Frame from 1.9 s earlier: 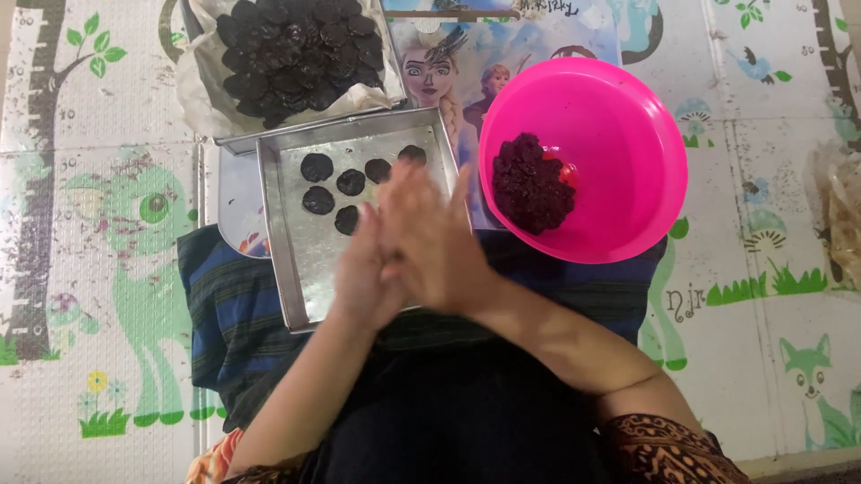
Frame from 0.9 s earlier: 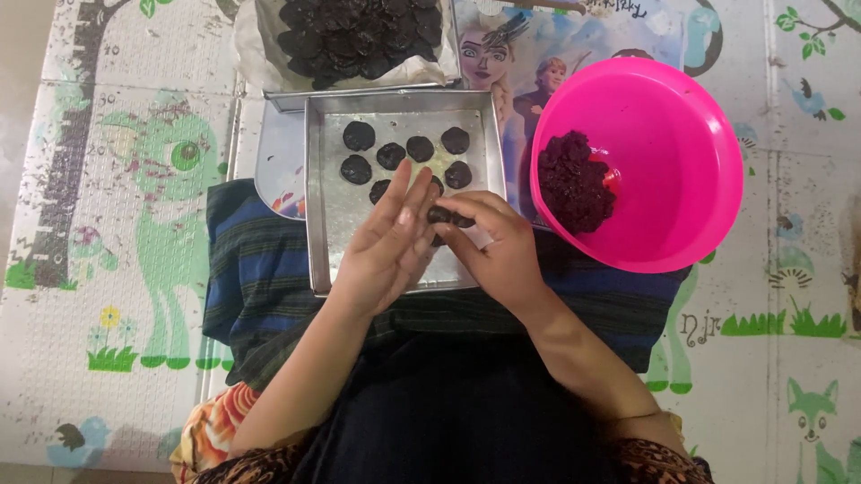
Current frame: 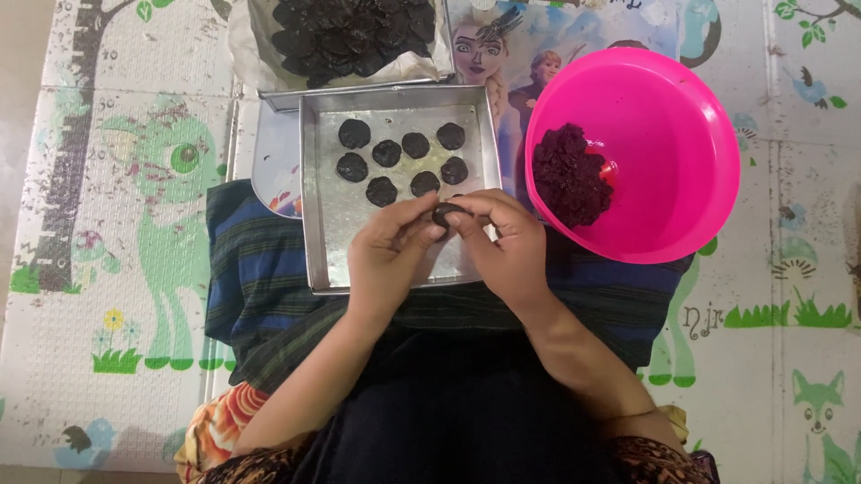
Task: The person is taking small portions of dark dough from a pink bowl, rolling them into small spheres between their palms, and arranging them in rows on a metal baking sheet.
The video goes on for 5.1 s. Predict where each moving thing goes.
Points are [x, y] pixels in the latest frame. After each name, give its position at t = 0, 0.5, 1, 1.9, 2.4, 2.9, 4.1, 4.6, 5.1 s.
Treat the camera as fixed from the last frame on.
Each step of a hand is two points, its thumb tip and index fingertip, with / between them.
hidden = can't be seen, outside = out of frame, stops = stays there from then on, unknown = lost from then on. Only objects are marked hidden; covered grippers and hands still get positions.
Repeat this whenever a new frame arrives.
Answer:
small dark dough piece: [448, 212] [449, 211] [443, 214] [442, 214] [441, 214] [438, 218] [367, 219] [360, 227] [360, 227]
left hand: [442, 228]/[434, 200] [440, 226]/[431, 194] [433, 221]/[429, 200] [429, 219]/[421, 190] [431, 224]/[416, 180] [446, 235]/[421, 180] [368, 228]/[366, 212] [349, 186]/[351, 171] [408, 241]/[411, 216]
right hand: [448, 215]/[445, 203] [450, 216]/[445, 202] [448, 215]/[445, 206] [445, 220]/[440, 201] [450, 218]/[444, 200] [449, 219]/[445, 212] [576, 253]/[565, 236] [633, 197]/[640, 163] [573, 198]/[601, 188]

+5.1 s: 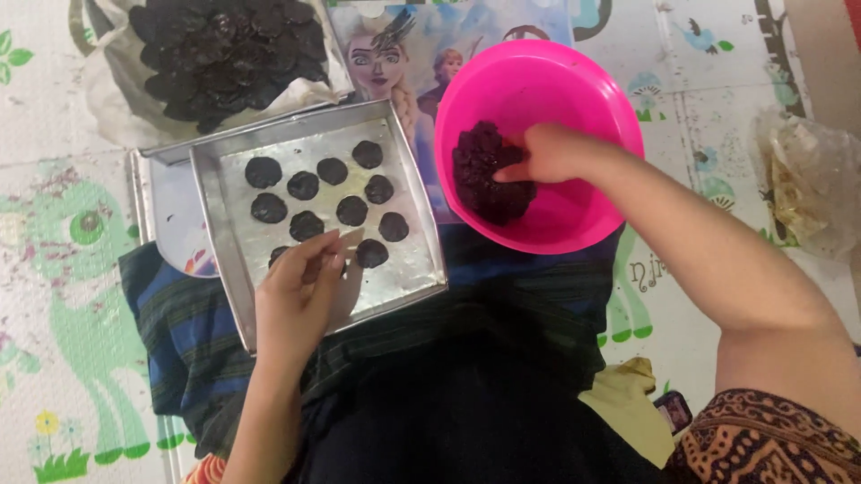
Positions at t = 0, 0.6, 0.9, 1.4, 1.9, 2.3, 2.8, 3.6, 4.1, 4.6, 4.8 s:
pink plastic bowl: [538, 145] [538, 145] [538, 145] [545, 146] [541, 130] [521, 120] stops
large lump of dark dough: [491, 172] [487, 172] [490, 169] [493, 181] [502, 180] [490, 173] [491, 170] [534, 142] [519, 149] [535, 152] [543, 152]
left hand: [339, 263]/[336, 236] [345, 262]/[344, 238] [386, 227]/[387, 195] [459, 175]/[451, 155] [450, 170]/[434, 139] [433, 166]/[416, 135] [438, 162]/[409, 127] [511, 160]/[510, 105] [493, 163]/[490, 90] [527, 188]/[509, 112] [526, 174]/[509, 115]
right hand: [497, 182]/[522, 166] [486, 170]/[503, 148] [480, 141]/[503, 134] [458, 132]/[470, 138] [466, 151]/[471, 167] [510, 207]/[494, 143] [512, 169]/[507, 143] [524, 154]/[517, 114] [537, 183]/[529, 75] [523, 163]/[530, 122] [527, 151]/[534, 129]

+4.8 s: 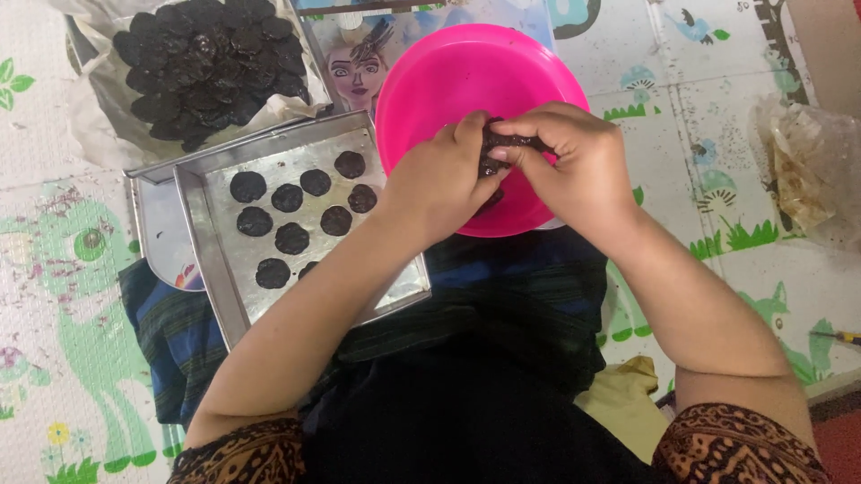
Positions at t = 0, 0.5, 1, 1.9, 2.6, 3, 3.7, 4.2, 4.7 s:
large lump of dark dough: [496, 155] [491, 172] [492, 171] [477, 183] [445, 189] stops
small dark dough piece: hidden hidden hidden [557, 145] [492, 135] [420, 181] hidden hidden hidden
left hand: [498, 177]/[478, 120] [504, 216]/[502, 147] [497, 192]/[487, 149] [484, 185]/[486, 151] [454, 125]/[480, 124] [405, 185]/[432, 164] [258, 298]/[263, 219] [241, 259]/[311, 198] [227, 279]/[272, 213]
right hand: [491, 154]/[496, 132] [514, 180]/[505, 144] [507, 160]/[503, 144] [538, 154]/[533, 137] [490, 155]/[504, 118] [428, 196]/[413, 152] [243, 338]/[244, 180] [280, 261]/[299, 145] [269, 324]/[273, 214]

